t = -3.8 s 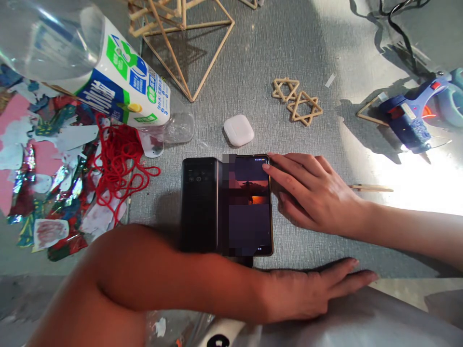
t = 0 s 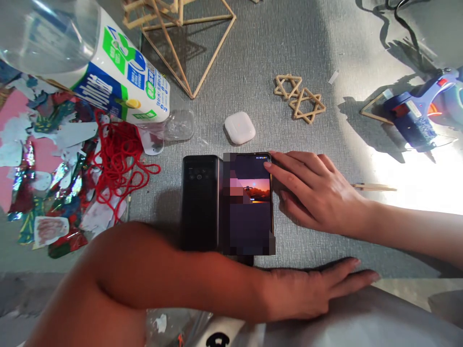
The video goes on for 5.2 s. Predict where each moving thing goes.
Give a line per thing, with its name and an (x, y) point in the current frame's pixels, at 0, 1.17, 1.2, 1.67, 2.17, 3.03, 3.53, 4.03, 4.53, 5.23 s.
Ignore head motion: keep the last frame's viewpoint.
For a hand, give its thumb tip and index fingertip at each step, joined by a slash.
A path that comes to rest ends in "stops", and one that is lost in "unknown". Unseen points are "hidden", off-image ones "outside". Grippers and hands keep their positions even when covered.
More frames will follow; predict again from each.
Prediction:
left hand: (319, 299)/(328, 286) (299, 284)/(296, 263) (308, 292)/(308, 270) (303, 267)/(280, 263) (286, 264)/(277, 257) (300, 268)/(308, 248) unknown

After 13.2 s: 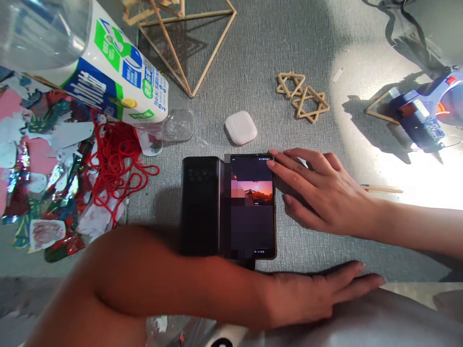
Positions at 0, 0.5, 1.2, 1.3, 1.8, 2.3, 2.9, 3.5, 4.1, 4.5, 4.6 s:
left hand: (319, 268)/(339, 249) (282, 236)/(283, 224) (314, 269)/(334, 258) (320, 284)/(342, 268) (329, 331)/(367, 292) (298, 258)/(292, 246) (336, 284)/(360, 268) (336, 323)/(366, 291) (326, 301)/(326, 272) (268, 244)/(266, 240) (265, 238)/(267, 230)

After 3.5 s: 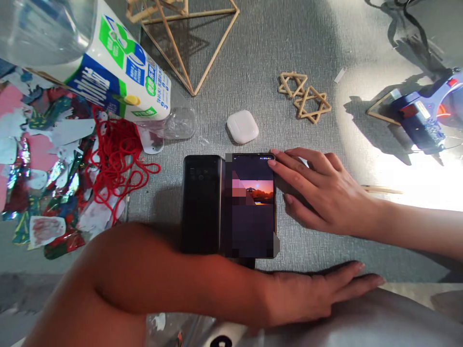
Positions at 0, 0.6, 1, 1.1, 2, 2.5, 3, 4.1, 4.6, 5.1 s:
left hand: (335, 322)/(365, 291) (325, 301)/(325, 272) (267, 243)/(266, 239) (265, 237)/(267, 229) (332, 318)/(356, 285) (280, 251)/(282, 232) (316, 304)/(341, 288) (322, 298)/(342, 284) (316, 301)/(340, 286) (314, 302)/(342, 289)

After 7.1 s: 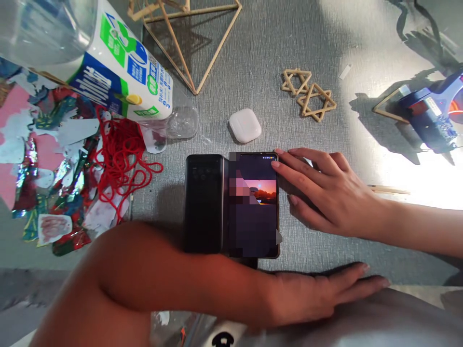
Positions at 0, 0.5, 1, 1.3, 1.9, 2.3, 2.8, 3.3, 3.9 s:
left hand: (328, 306)/(342, 275) (323, 305)/(338, 253) (336, 327)/(377, 290) (332, 324)/(363, 290) (329, 309)/(348, 270) (325, 339)/(377, 289) (327, 339)/(374, 289) (335, 324)/(364, 293) (339, 317)/(367, 290)

